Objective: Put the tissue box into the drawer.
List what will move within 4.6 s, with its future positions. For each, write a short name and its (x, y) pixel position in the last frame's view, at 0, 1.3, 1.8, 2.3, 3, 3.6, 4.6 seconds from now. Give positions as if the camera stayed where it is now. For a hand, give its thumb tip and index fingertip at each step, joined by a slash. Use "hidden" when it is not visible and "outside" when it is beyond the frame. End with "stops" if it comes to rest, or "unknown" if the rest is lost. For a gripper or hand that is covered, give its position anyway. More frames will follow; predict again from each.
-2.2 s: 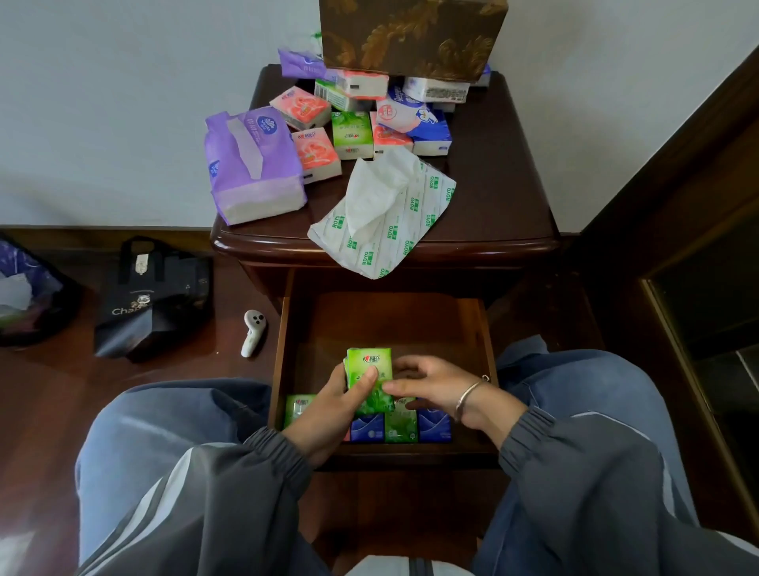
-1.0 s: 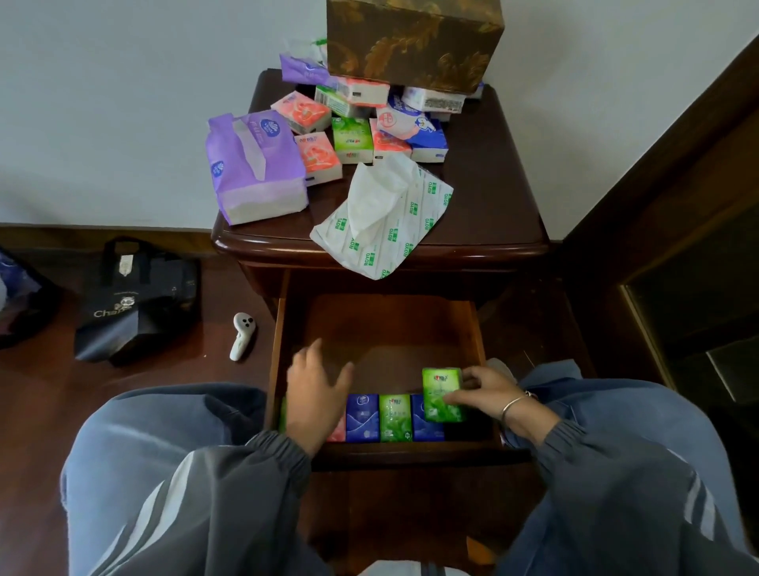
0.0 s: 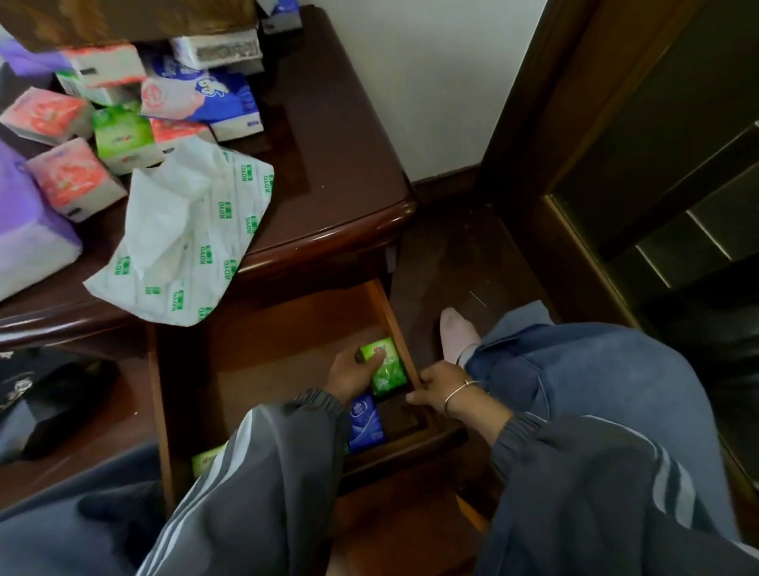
green pocket tissue pack: (384, 366) (401, 388) stops
large purple soft tissue pack: (28, 226) (28, 226) outside outside (88, 226) outside outside
white soft tissue pack with green print: (184, 232) (184, 232) (226, 209) (271, 191) (267, 193) (298, 179) (221, 163)
pink pocket tissue pack: (47, 116) (47, 116) (47, 116) (47, 116) (47, 116) (56, 91) outside
left hand: (385, 351)/(378, 351) (208, 314)/(226, 289) (82, 242)/(56, 189) (80, 243)/(35, 186) (24, 239)/(7, 250) (27, 110)/(17, 71) outside
right hand: (403, 398)/(425, 397) (350, 286)/(346, 265) (209, 248)/(220, 186) (274, 219)/(284, 162) (303, 211)/(320, 176) (309, 202)/(311, 164) (238, 150)/(224, 130)

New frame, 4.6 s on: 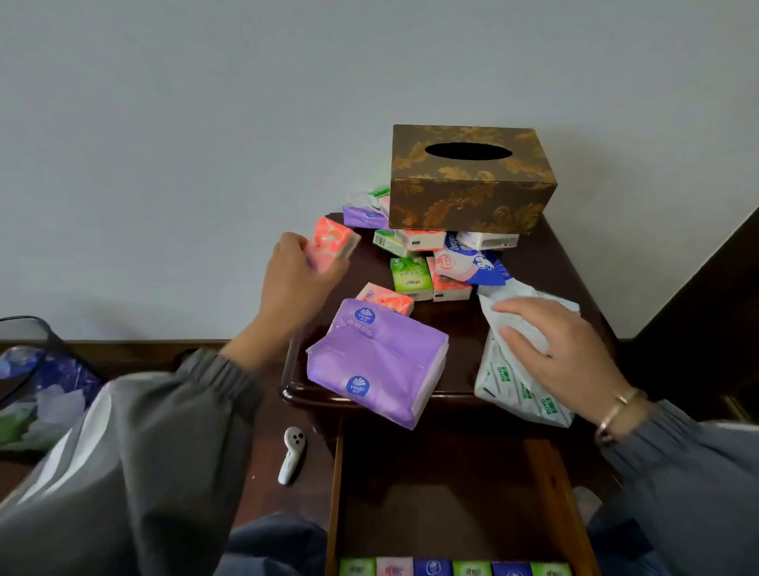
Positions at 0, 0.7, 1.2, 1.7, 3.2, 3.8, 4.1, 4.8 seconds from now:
white soft tissue pack with green print: (525, 350) (537, 340) (537, 340) (537, 340) (555, 365) (584, 352) stops
pink pocket tissue pack: (331, 243) (321, 329) (336, 271) (347, 290) (332, 298) stops
pink pocket tissue pack: (387, 299) (376, 308) (458, 304) (386, 313) (360, 313) stops
left hand: (348, 254)/(315, 257) (334, 343)/(297, 328) (356, 283)/(317, 262) (382, 281)/(403, 309) (349, 305)/(351, 290) (351, 307)/(350, 296) stops
right hand: (502, 327)/(492, 309) (372, 329)/(386, 300) (442, 317)/(464, 287) (364, 343)/(382, 282) (521, 316)/(533, 301) (443, 283)/(501, 268) (463, 279)/(504, 270) (425, 310)/(412, 284)

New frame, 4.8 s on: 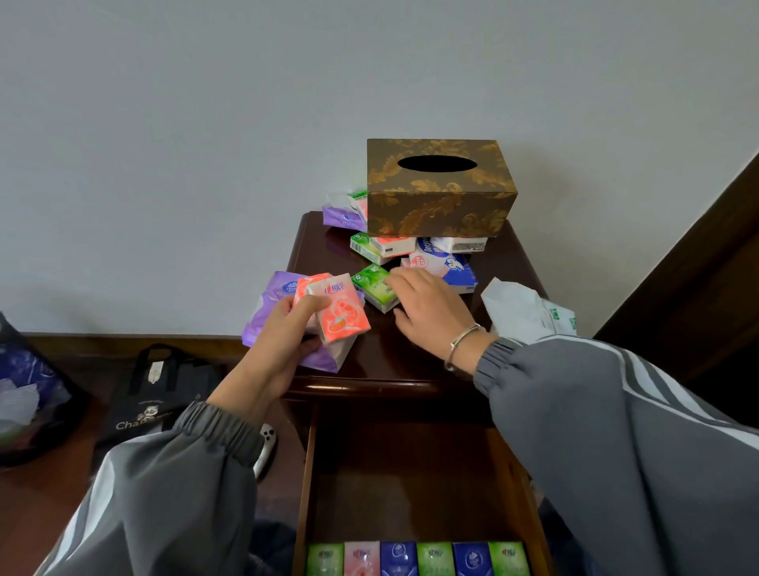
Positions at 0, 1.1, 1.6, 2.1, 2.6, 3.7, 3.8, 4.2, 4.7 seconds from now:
pink pocket tissue pack: (310, 290) (304, 282) (275, 281) (299, 293) (298, 273) (315, 198) (314, 199) (312, 201) (301, 206)
pink pocket tissue pack: (339, 308) (327, 295) (311, 308) (360, 339) (351, 300) (357, 173) (357, 173) (352, 172) (336, 176)
brown tissue box with gold pattern: (439, 186) (435, 187) (497, 256) (502, 334) (487, 327) (493, 320) stops
pair of blue pocket tissue packs: hidden hidden (455, 190) (455, 190) (455, 190) (427, 193) (427, 193) (415, 187) (412, 197)
left hand: (326, 300)/(329, 291) (318, 294)/(322, 284) (295, 297)/(306, 286) (320, 307)/(323, 290) (322, 288)/(320, 276) (332, 206)/(328, 209) (331, 207)/(328, 209) (329, 207)/(326, 211) (316, 213)/(318, 214)
right hand: (398, 304)/(387, 280) (460, 212)/(455, 170) (542, 296)/(536, 242) (536, 362)/(522, 312) (524, 349)/(513, 298) (433, 193)/(447, 175) (438, 194)/(448, 176) (428, 187)/(419, 171) (421, 214)/(413, 183)

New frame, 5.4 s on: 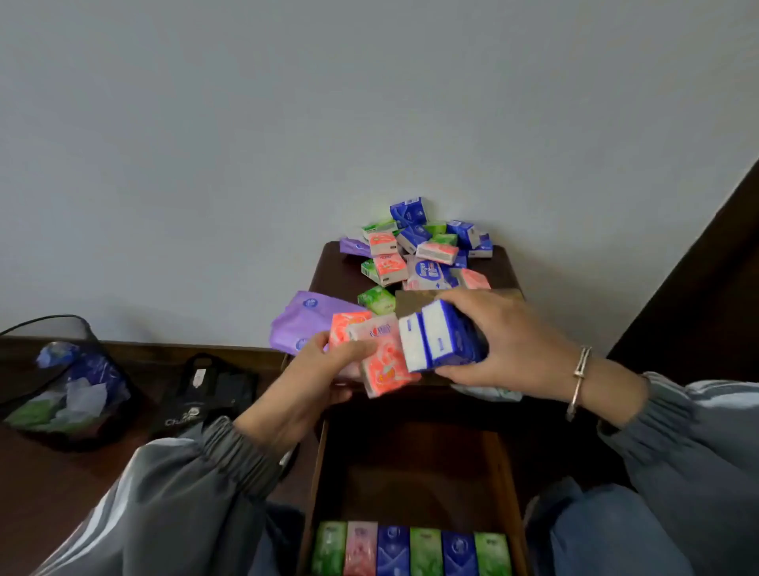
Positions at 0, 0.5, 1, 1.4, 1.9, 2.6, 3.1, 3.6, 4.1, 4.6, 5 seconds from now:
pink pocket tissue pack: (349, 330) (349, 493) (333, 470) (362, 470) (370, 459) (387, 486) (371, 495) stops
pink pocket tissue pack: (384, 354) (392, 574) (363, 501) (379, 494) (381, 488) (377, 498) (377, 498) hidden hidden hidden hidden
pair of blue pocket tissue packs: (441, 335) (460, 520) (450, 495) (460, 490) (456, 487) (468, 483) (463, 481) (460, 485) (453, 480) (421, 485) (379, 478)
left hand: (374, 345)/(372, 334) (381, 515)/(371, 491) (359, 494)/(337, 481) (377, 492)/(352, 468) (367, 468)/(362, 468) (392, 487)/(397, 464) (380, 493)/(376, 471) (370, 483)/(371, 476) (382, 471)/(381, 453) (414, 480)/(418, 484) (376, 485)/(368, 486)
right hand: (432, 371)/(427, 308) (448, 549)/(449, 477) (438, 511)/(449, 476) (449, 510)/(459, 472) (445, 504)/(457, 468) (456, 494)/(469, 464) (452, 497)/(464, 465) (448, 499)/(461, 466) (441, 499)/(455, 463) (408, 511)/(424, 452) (391, 473)/(393, 469)

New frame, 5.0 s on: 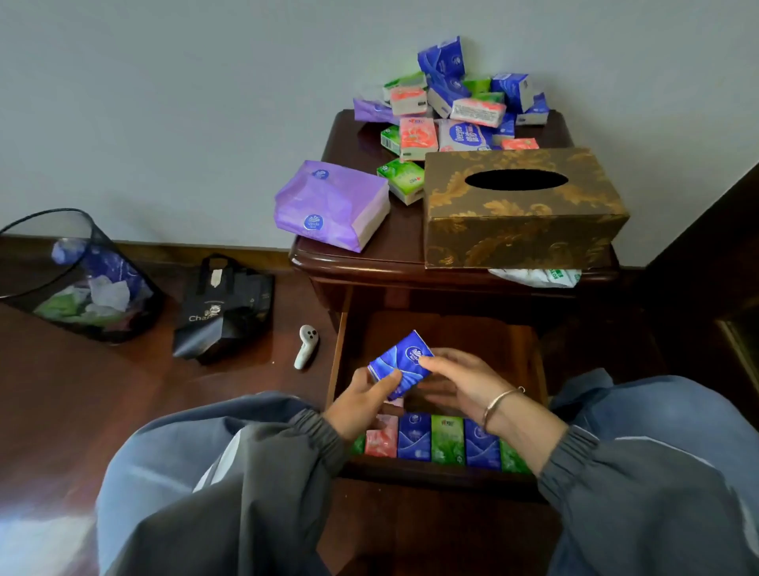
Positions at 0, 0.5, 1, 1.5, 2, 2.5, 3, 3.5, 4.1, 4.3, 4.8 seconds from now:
pair of blue pocket tissue packs: (402, 365) (376, 356) (369, 360) (364, 373) (359, 383) stops
pink pocket tissue pack: (408, 101) (408, 101) (408, 101) (408, 101) (408, 101) (408, 101) (408, 101) (408, 101) (409, 96) (411, 100) (426, 89)
pink pocket tissue pack: (417, 138) (417, 138) (417, 138) (417, 138) (417, 138) (417, 138) (417, 138) (417, 138) (417, 138) (417, 138) (432, 144)
left hand: (399, 372)/(390, 373) (334, 386)/(328, 378) (333, 383)/(337, 378) (334, 385)/(338, 378) (333, 386)/(337, 380) (333, 385)/(335, 384) (346, 286)/(351, 277) (398, 101)/(398, 122) (419, 97)/(416, 117) (421, 100)/(413, 124) (435, 92)/(414, 99)
right hand: (416, 361)/(417, 358) (382, 351)/(387, 347) (370, 349)/(374, 344) (368, 360)/(370, 355) (400, 357)/(406, 374) (399, 350)/(403, 367) (554, 242)/(540, 221) (519, 152)/(533, 139) stops

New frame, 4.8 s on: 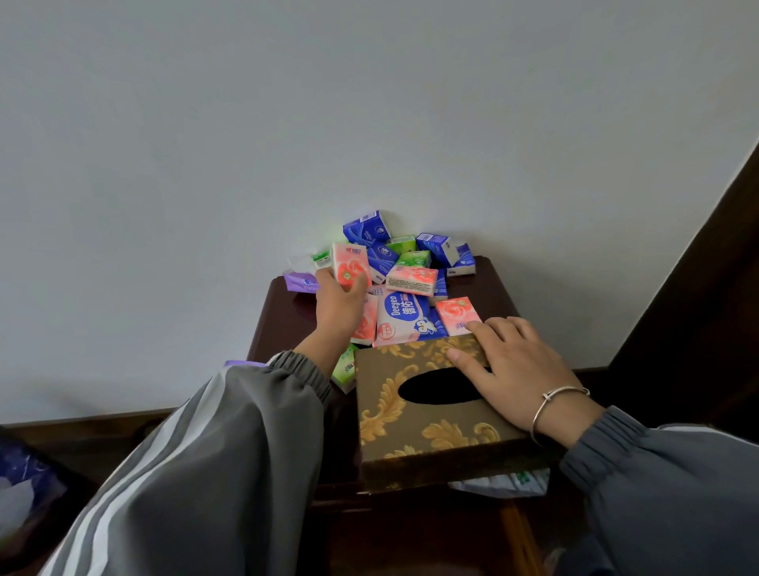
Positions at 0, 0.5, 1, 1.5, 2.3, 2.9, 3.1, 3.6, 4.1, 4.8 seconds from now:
pink pocket tissue pack: (351, 266) (301, 252) (297, 285) (307, 291) (280, 264) (244, 542) outside outside outside outside
pink pocket tissue pack: (365, 318) (323, 308) (318, 335) (330, 339) (317, 314) outside outside outside outside outside
pair of blue pocket tissue packs: (446, 253) (446, 253) (436, 247) (459, 256) (473, 211) outside outside outside outside outside
left hand: (360, 270)/(341, 275) (309, 255)/(305, 265) (303, 288)/(305, 291) (312, 294)/(313, 295) (290, 269)/(293, 274) outside/(278, 536) outside outside outside outside
right hand: (451, 348)/(464, 318) (477, 306)/(476, 300) (430, 249)/(447, 238) (469, 254)/(473, 257) (459, 208)/(469, 209) outside outside outside outside outside/(422, 557)

